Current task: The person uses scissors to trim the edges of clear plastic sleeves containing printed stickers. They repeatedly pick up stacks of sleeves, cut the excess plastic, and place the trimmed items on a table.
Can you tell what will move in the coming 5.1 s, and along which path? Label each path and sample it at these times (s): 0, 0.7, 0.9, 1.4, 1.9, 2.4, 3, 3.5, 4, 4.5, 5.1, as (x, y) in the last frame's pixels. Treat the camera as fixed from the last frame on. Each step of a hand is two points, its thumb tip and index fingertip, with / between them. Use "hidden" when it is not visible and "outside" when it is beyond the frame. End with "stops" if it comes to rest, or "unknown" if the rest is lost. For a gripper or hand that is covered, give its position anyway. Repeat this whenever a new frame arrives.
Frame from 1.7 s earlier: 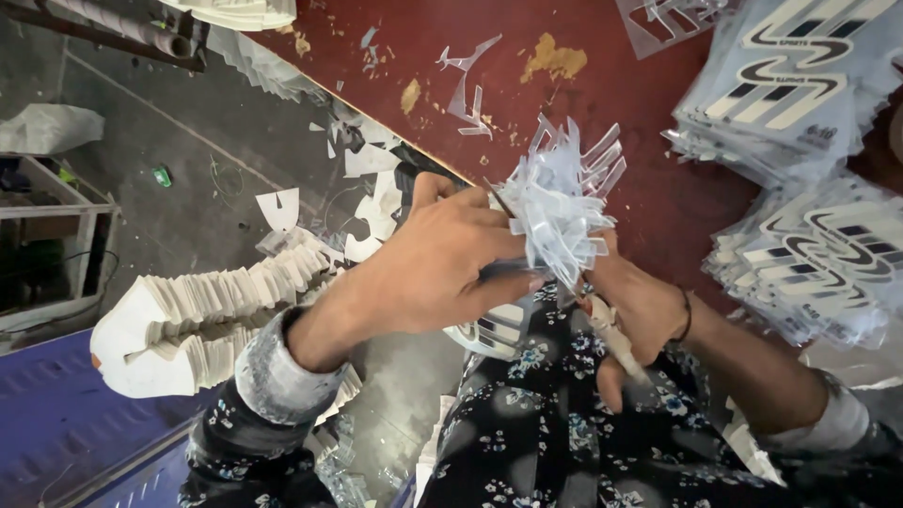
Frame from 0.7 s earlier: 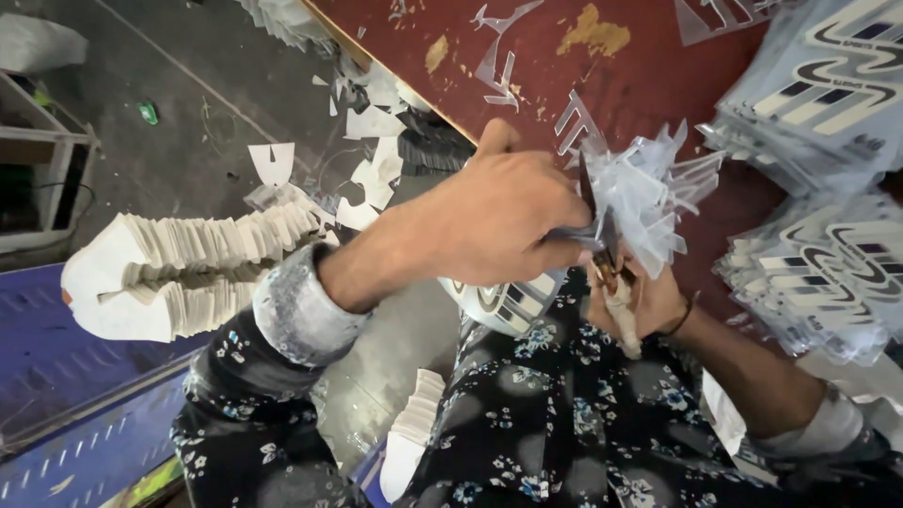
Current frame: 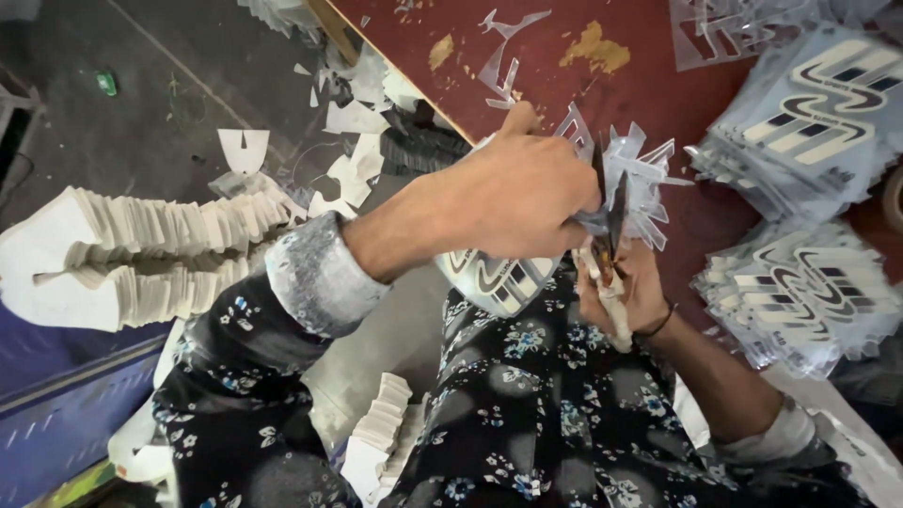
scissors with cloth-wrapped handles: (604, 251) (615, 236) (662, 221) (714, 292) (737, 321) (700, 256) (663, 164) stops
stack of printed sticker sleeves: (504, 261) (502, 230) (510, 175) outside outside (876, 99) stops
bunch of clear plastic edge strips: (632, 183) (649, 171) (619, 177) (648, 201) (648, 201) (648, 201) (602, 57) (707, 40) (703, 32) stops
left hand: (571, 236)/(550, 219) (573, 212)/(563, 195) (598, 162)/(579, 146) (900, 131)/(882, 122) outside (676, 151)/(660, 98) (476, 203)/(455, 180) (439, 156)/(431, 139) (422, 132)/(414, 113) (515, 88)/(445, 47) (520, 82)/(451, 45)
right hand: (618, 259)/(587, 250) (608, 267)/(592, 266) (614, 257)/(626, 251) (668, 330)/(710, 351) (709, 365)/(733, 364) (689, 320)/(722, 294) (563, 92)/(573, 44) (608, 30)/outside outside outside outside

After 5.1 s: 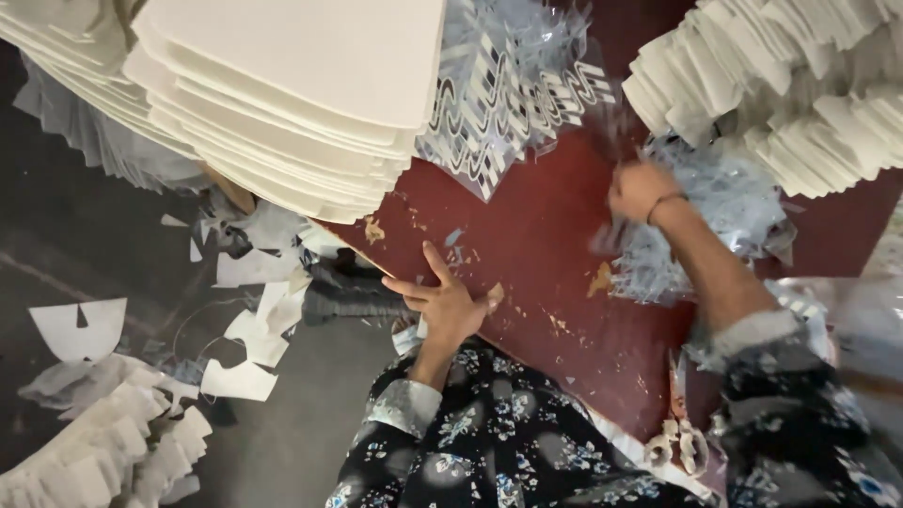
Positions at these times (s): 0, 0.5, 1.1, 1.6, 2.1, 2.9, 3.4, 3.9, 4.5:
bundle of untrimmed clear sticker sleeves: hidden hidden hidden hidden hidden hidden (435, 416) (422, 421) (431, 443)
clear sleeve with black-and-white sticker: hidden hidden hidden hidden (498, 262) (501, 351) stops
left hand: (502, 290)/(417, 247) (498, 282)/(418, 240) (489, 300)/(423, 257) (499, 301)/(423, 259) (500, 294)/(448, 241) (450, 317)/(416, 291) (432, 423)/(434, 350) (389, 429)/(408, 367) (350, 433)/(425, 389)
right hand: (617, 187)/(624, 185) (595, 183)/(631, 147) (520, 169)/(524, 89) (539, 171)/(530, 135) (506, 277)/(491, 230) (604, 195)/(610, 197) (509, 332)/(503, 323) (540, 315)/(539, 307) (504, 328)/(494, 311)

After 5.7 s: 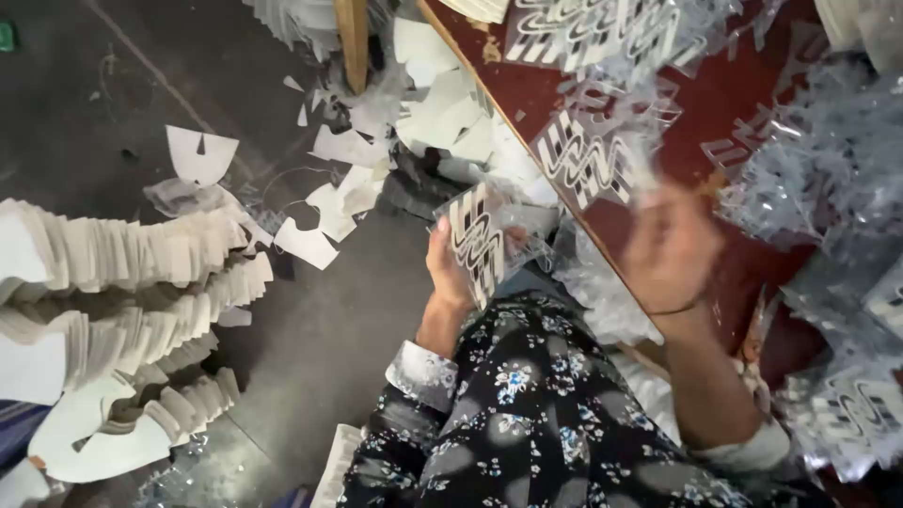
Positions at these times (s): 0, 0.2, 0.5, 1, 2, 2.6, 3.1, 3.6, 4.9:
bundle of untrimmed clear sticker sleeves: (483, 243) (484, 231) (520, 274) (526, 256) (508, 253) (533, 245) (490, 252) (522, 234) (435, 253)
clear sleeve with black-and-white sticker: (593, 155) (593, 155) (593, 155) (593, 155) (593, 155) (593, 155) (602, 179) (524, 221) hidden
left hand: (441, 218)/(493, 192) (450, 223)/(494, 195) (503, 252)/(522, 237) (520, 248)/(526, 221) (468, 224)/(518, 210) (518, 239)/(543, 237) (459, 231)/(505, 212) (507, 242)/(531, 219) (411, 233)/(447, 197)
right hand: (647, 197)/(642, 193) (489, 267)/(484, 251) (530, 263)/(516, 227) (521, 269)/(515, 225) (596, 235)/(606, 196) (546, 285)/(541, 277) (567, 234)/(593, 189) (531, 279)/(527, 257) (621, 78)/(603, 52)

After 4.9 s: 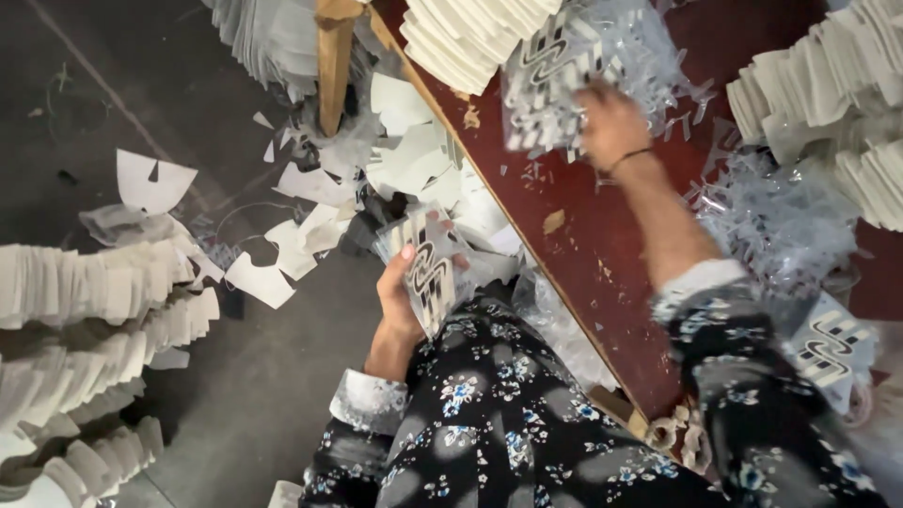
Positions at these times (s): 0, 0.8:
bundle of untrimmed clear sticker sleeves: (427, 268) (487, 266)
clear sleeve with black-and-white sticker: (547, 113) (567, 189)
left hand: (406, 248)/(438, 214) (483, 241)/(512, 230)
right hand: (596, 110)/(580, 86) (632, 215)/(629, 218)

